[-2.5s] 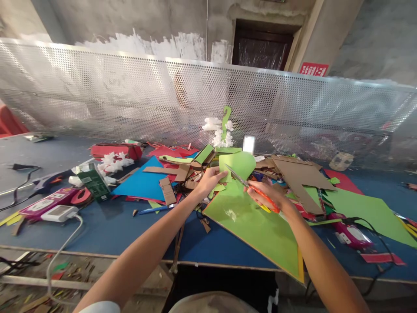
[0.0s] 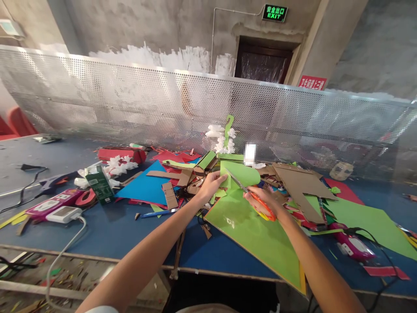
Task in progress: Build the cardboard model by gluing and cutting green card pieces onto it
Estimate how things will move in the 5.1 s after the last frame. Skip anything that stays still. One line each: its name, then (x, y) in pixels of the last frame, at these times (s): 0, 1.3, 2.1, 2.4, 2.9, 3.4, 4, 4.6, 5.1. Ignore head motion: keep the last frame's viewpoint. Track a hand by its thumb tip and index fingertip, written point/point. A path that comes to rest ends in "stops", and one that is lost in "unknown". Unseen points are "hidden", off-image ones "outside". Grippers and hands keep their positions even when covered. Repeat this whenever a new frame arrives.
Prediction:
scissors with orange and yellow handles: (253, 197) (256, 201) (248, 200) (264, 191) (277, 181) (282, 180) (260, 193) (247, 210) (254, 193)
light green card sheet: (240, 176) (239, 180) (245, 182) (236, 188) (245, 198) (228, 223) (224, 224) (223, 232) (217, 227)
small green card cutout: (225, 181) (221, 176) (225, 177) (213, 175) (227, 197) (218, 196) (224, 200) (222, 206) (217, 198)
left hand: (231, 175)/(229, 179) (225, 168)/(218, 174) (230, 174)/(222, 178) (218, 170)/(213, 173) (233, 204)/(225, 200) (219, 201)/(215, 199) (226, 205)/(224, 204) (226, 214)/(224, 211) (219, 202)/(210, 196)
right hand: (241, 196)/(249, 200) (250, 197)/(246, 194) (240, 191)/(240, 199) (271, 184)/(253, 191) (273, 170)/(270, 175) (283, 168)/(275, 174) (256, 199)/(254, 191) (252, 215)/(239, 204) (250, 194)/(249, 187)

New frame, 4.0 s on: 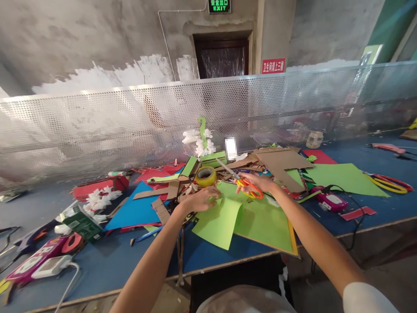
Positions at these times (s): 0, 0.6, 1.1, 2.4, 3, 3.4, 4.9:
scissors with orange and yellow handles: (242, 183) (237, 201) (238, 184) (241, 185) (238, 179) (240, 176) (239, 189)
light green card sheet: (218, 221) (218, 228) (208, 226) (211, 218) stops
small green card cutout: (214, 199) (212, 205) (202, 200) (210, 183) (217, 183) (217, 184) (205, 180)
left hand: (217, 203)/(215, 203) (217, 211)/(215, 209) (204, 203)/(196, 200) (212, 178)/(211, 178) (220, 183)/(213, 178) (223, 185)/(222, 182) (213, 176)/(212, 183)
right hand: (240, 189)/(238, 182) (243, 204)/(229, 198) (234, 186)/(232, 180) (235, 189)/(235, 184) (227, 183)/(232, 176) (228, 179)/(234, 172) (227, 192)/(235, 192)

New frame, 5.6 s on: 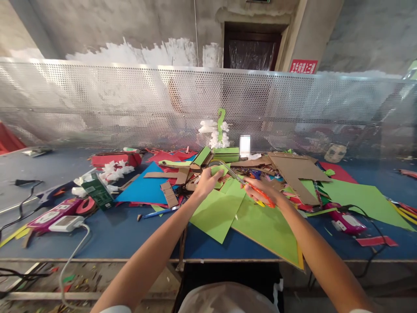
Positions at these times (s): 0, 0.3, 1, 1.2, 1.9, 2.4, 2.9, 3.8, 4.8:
scissors with orange and yellow handles: (251, 188) (251, 188) (251, 190) (250, 190) (246, 181) (249, 186) (250, 187) (249, 187) (246, 182)
small green card cutout: (218, 171) (218, 172) (218, 172) (218, 172) (229, 183) (218, 171) (218, 171) (218, 170) (231, 184)
left hand: (226, 170)/(224, 176) (225, 170)/(224, 177) (226, 170)/(224, 177) (226, 170)/(224, 177) (235, 182)/(231, 185) (226, 169)/(223, 174) (225, 169)/(223, 174) (225, 169)/(223, 174) (238, 190)/(233, 188)
right hand: (242, 186)/(243, 190) (242, 187)/(243, 190) (237, 188)/(245, 191) (236, 188)/(245, 191) (235, 185)/(240, 177) (244, 185)/(241, 186) (242, 184)/(242, 188) (239, 186)/(242, 189) (235, 188)/(239, 179)

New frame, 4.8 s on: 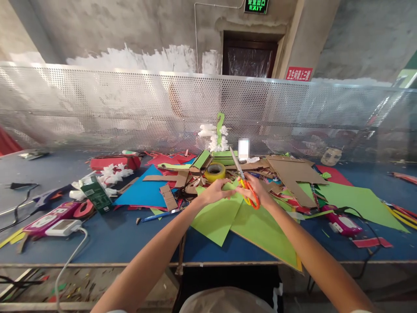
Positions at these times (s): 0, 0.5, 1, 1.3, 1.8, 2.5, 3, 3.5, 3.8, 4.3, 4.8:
scissors with orange and yellow handles: (245, 185) (246, 185) (254, 189) (252, 190) (252, 190) (251, 190) (251, 190) (251, 191) (251, 191) (251, 192) (245, 185)
small green card cutout: (230, 187) (231, 182) (220, 174) (221, 175) (222, 176) (221, 176) (222, 176) (222, 176) (222, 176) (221, 176) (232, 186)
left hand: (237, 193)/(233, 191) (236, 183)/(231, 183) (226, 173)/(221, 176) (228, 176)/(220, 181) (227, 175)/(222, 181) (227, 175)/(221, 181) (226, 175)/(222, 181) (227, 176)/(222, 181) (228, 176)/(220, 182) (227, 175)/(221, 181) (238, 194)/(224, 192)
right hand: (234, 191)/(238, 182) (234, 187)/(239, 180) (245, 194)/(247, 190) (243, 194)/(246, 191) (243, 191)/(244, 193) (244, 190)/(244, 193) (243, 190)/(244, 193) (242, 192)/(245, 193) (241, 192)/(247, 194) (239, 191)/(246, 192) (234, 191)/(239, 181)

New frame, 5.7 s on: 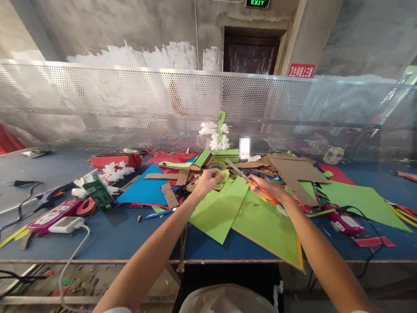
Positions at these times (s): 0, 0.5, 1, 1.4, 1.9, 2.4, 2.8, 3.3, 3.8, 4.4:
scissors with orange and yellow handles: (253, 184) (254, 189) (254, 188) (254, 189) (254, 189) (254, 190) (253, 190) (249, 193) stops
right hand: (247, 186)/(247, 186) (245, 191)/(247, 193) (245, 191)/(247, 193) (245, 188)/(246, 193) (246, 190)/(247, 193) (244, 191)/(247, 194) (241, 191)/(249, 193) (240, 195)/(245, 192) (242, 191)/(240, 191) (245, 189)/(241, 192)

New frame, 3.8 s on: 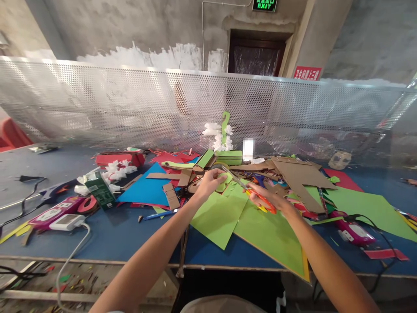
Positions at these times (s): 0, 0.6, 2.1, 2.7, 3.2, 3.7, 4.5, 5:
scissors with orange and yellow handles: (255, 195) (253, 194) (251, 203) (254, 207) stops
small green card cutout: (225, 178) (224, 179) (227, 182) (240, 186) (249, 183) (246, 200) (240, 211) (240, 211)
green-covered cardboard model: (206, 159) (206, 159) (206, 159) (206, 159) (206, 159) (209, 158) (215, 157) (224, 163)
blue hot glue gun: (259, 179) (259, 179) (259, 179) hidden hidden hidden (260, 173) (263, 166)
left hand: (230, 176)/(225, 177) (228, 175)/(224, 178) (230, 179)/(226, 177) (240, 188)/(234, 186) (191, 164)/(190, 157) unknown
right hand: (246, 195)/(243, 194) (249, 193)/(244, 195) (247, 203)/(247, 195) (241, 188)/(240, 182) (250, 180)/(249, 178) (244, 198)/(244, 195) (260, 178)/(263, 175) (259, 175)/(259, 173)

